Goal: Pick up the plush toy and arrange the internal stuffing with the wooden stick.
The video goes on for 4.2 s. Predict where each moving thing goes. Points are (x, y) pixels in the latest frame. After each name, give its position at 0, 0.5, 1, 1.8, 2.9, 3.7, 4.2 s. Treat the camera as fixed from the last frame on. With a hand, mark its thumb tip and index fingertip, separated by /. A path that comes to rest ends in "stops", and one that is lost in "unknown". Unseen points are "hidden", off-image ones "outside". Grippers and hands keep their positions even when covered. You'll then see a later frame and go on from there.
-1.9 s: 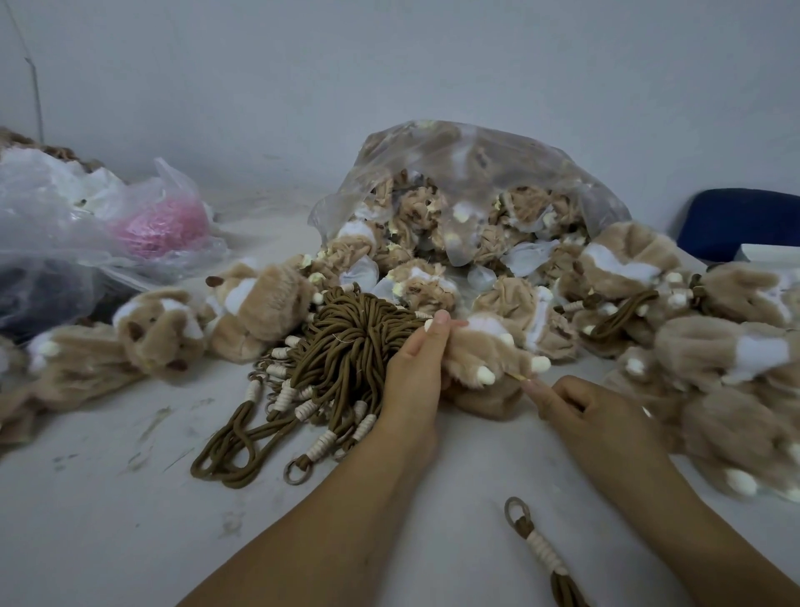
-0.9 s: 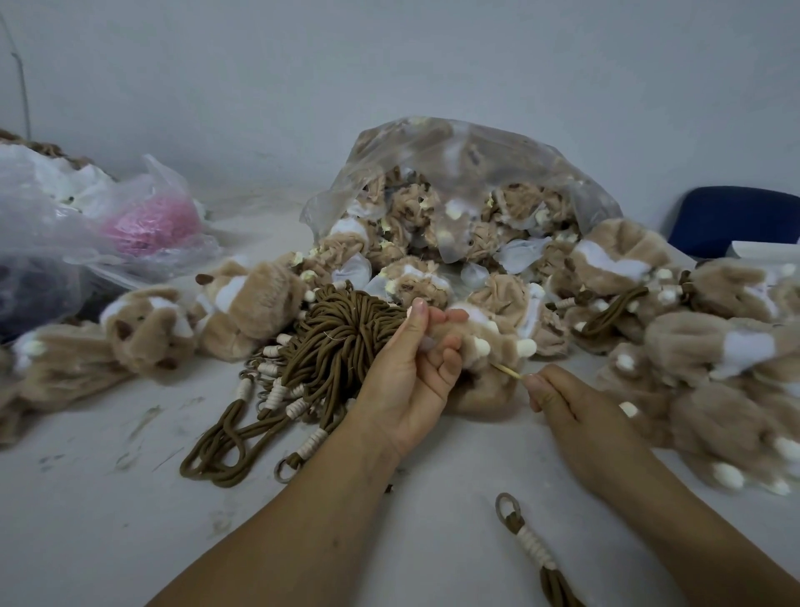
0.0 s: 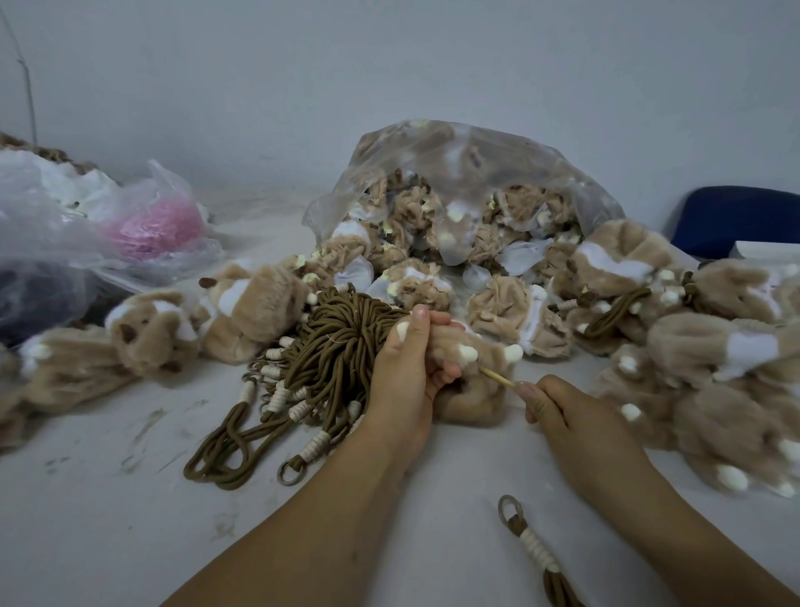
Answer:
left hand: (424, 307)/(449, 326) (433, 306)/(455, 356) (417, 311)/(455, 366) (420, 303)/(471, 345) (409, 306)/(462, 331) (421, 303)/(444, 330) (439, 315)/(458, 363)
right hand: (532, 388)/(534, 418) (522, 391)/(528, 419) (519, 387)/(556, 421) (514, 387)/(529, 426) (521, 383)/(544, 430) (528, 384)/(543, 430) (521, 391)/(529, 420)

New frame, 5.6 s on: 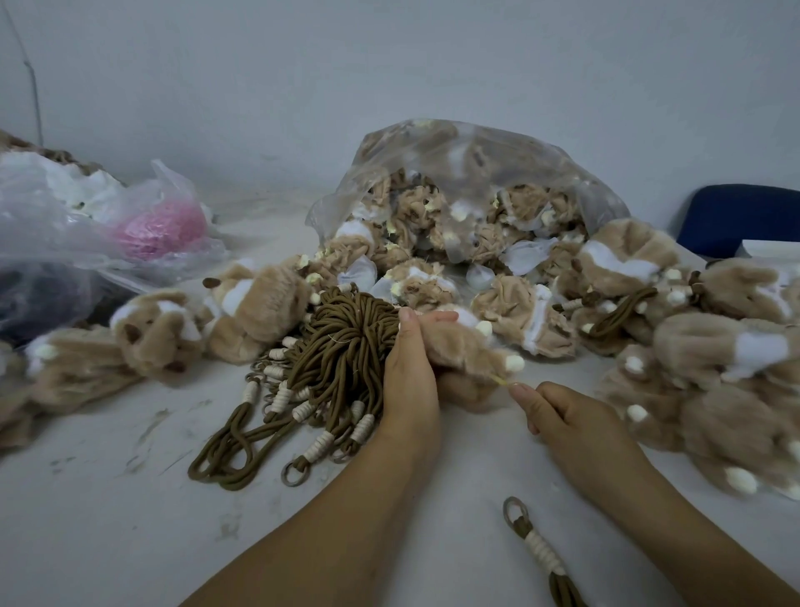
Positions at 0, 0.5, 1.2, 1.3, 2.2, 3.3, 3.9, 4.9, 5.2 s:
tan and white plush hamster toy: (465, 355) (471, 351) (475, 363) (476, 366) (480, 371) (484, 343) (471, 341) (444, 313) (525, 386)
thin wooden stick: (502, 382) (510, 377) (521, 371) (517, 367) (517, 379) (515, 369) (508, 372) (539, 389) (526, 378)
left hand: (402, 306)/(462, 319) (411, 320)/(474, 331) (416, 308)/(471, 350) (419, 309)/(460, 350) (448, 330)/(486, 339) (444, 310)/(477, 314) (418, 311)/(451, 309) (404, 291)/(431, 336) (527, 370)/(509, 432)
right hand: (521, 386)/(537, 430) (520, 387)/(528, 420) (532, 379)/(566, 415) (530, 377)/(564, 416) (533, 388)/(565, 419) (525, 379)/(551, 426) (527, 382)/(558, 421) (584, 387)/(591, 432) (551, 356)/(536, 363)

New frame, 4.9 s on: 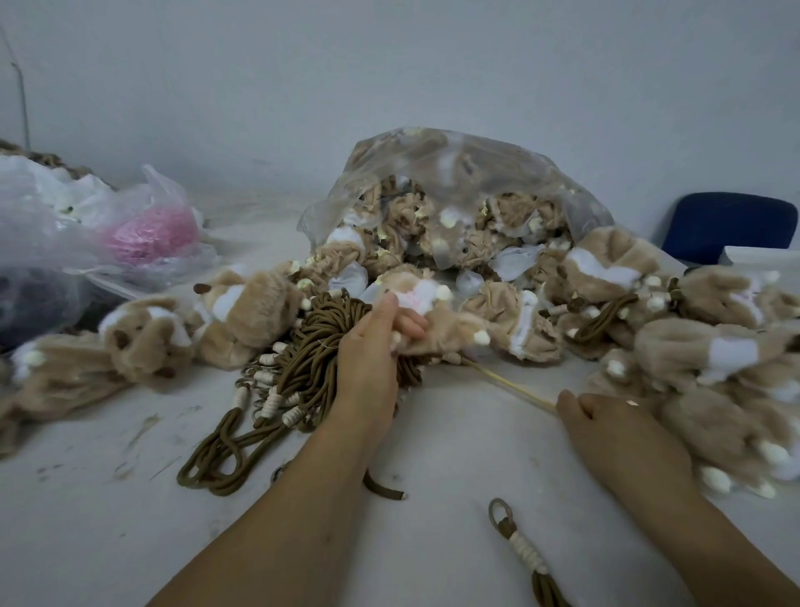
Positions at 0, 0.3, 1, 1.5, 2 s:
tan and white plush hamster toy: (431, 319) (510, 390) (501, 382) (509, 385) (513, 395)
thin wooden stick: (525, 393) (517, 387) (496, 372) (477, 359) (477, 359)
left hand: (393, 298)/(418, 342) (511, 375)/(494, 435) (492, 385)/(510, 367) (499, 402)/(499, 385) (523, 369)/(518, 345)
right hand: (568, 391)/(575, 435) (535, 361)/(521, 368) (517, 380)/(535, 377) (517, 378)/(541, 379) (513, 370)/(526, 359)

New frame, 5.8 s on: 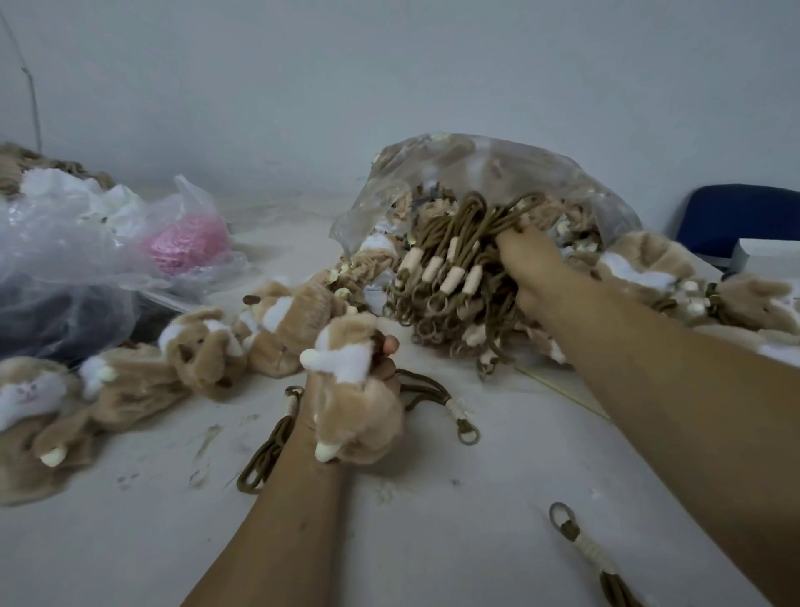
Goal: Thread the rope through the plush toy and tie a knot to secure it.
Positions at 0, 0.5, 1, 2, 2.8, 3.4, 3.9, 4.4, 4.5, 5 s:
tan and white plush hamster toy: hidden hidden (412, 403) (530, 425) (537, 455) stops
bundle of brown rope lanyards: hidden (422, 319) (444, 327) stops
brown rope lanyard with metal ring: (448, 403) (448, 403) (473, 402) (591, 382) (581, 390) (569, 383) (570, 388) (577, 386) stops

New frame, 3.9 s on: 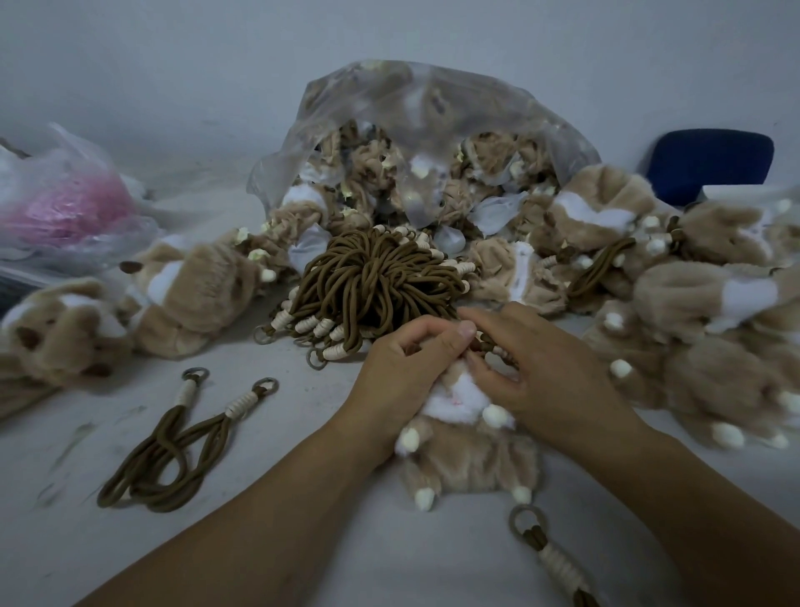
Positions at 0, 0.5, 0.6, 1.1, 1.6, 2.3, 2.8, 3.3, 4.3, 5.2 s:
brown rope lanyard with metal ring: (492, 348) (501, 345) (502, 344) (508, 344) (502, 348) (498, 353) (499, 348) (501, 344) (506, 340) (497, 330)
left hand: (478, 326)/(480, 345) (471, 323)/(473, 342) (471, 323)/(473, 342) (472, 327)/(480, 341) (461, 326)/(470, 337) (461, 326)/(473, 335) (461, 322)/(473, 335) (459, 318)/(471, 330) (470, 336)/(472, 340) (484, 336)/(477, 343)
right hand: (467, 353)/(451, 309) (467, 350)/(458, 323) (465, 348)/(461, 326) (470, 350)/(469, 334) (467, 344)/(455, 304) (464, 356)/(457, 316) (472, 354)/(468, 329) (470, 342)/(474, 324) (480, 332)/(473, 330) (485, 325)/(468, 303)

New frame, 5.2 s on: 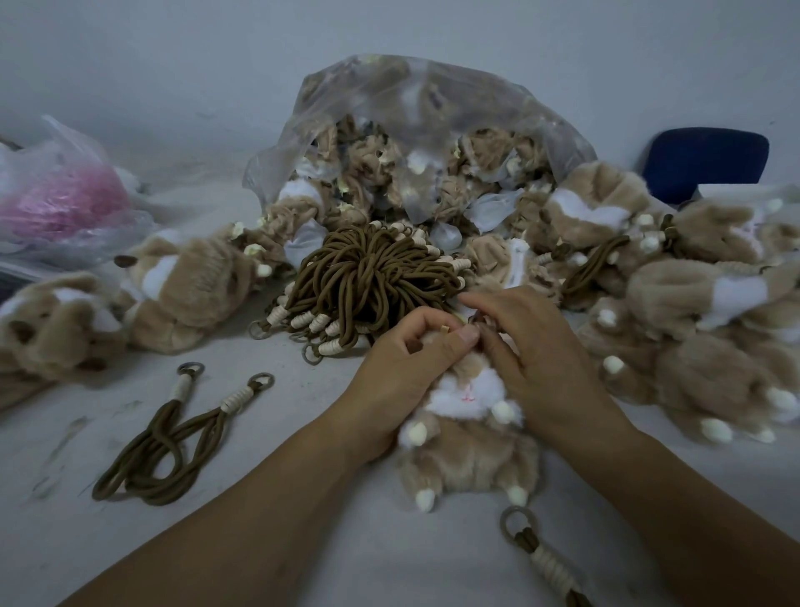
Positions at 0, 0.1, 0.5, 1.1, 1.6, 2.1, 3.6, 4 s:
tan and white plush hamster toy: (468, 426) (466, 426) (460, 426) (459, 433) (462, 430) (452, 376) (444, 363) (445, 364)
brown rope lanyard with metal ring: (490, 325) (490, 327) (483, 334) (486, 345) (502, 338) (515, 333) (489, 298) hidden
left hand: (478, 332)/(471, 338) (473, 332)/(468, 341) (458, 328)/(460, 333) (464, 329)/(461, 339) (468, 326)/(476, 332) (429, 324)/(454, 325) (427, 303)/(443, 320) (409, 281)/(448, 308)
right hand: (479, 321)/(463, 299) (474, 329)/(463, 303) (462, 333)/(469, 299) (461, 340)/(460, 319) (474, 330)/(473, 314) (487, 323)/(484, 302) (502, 306)/(510, 275) (462, 341)/(492, 357)

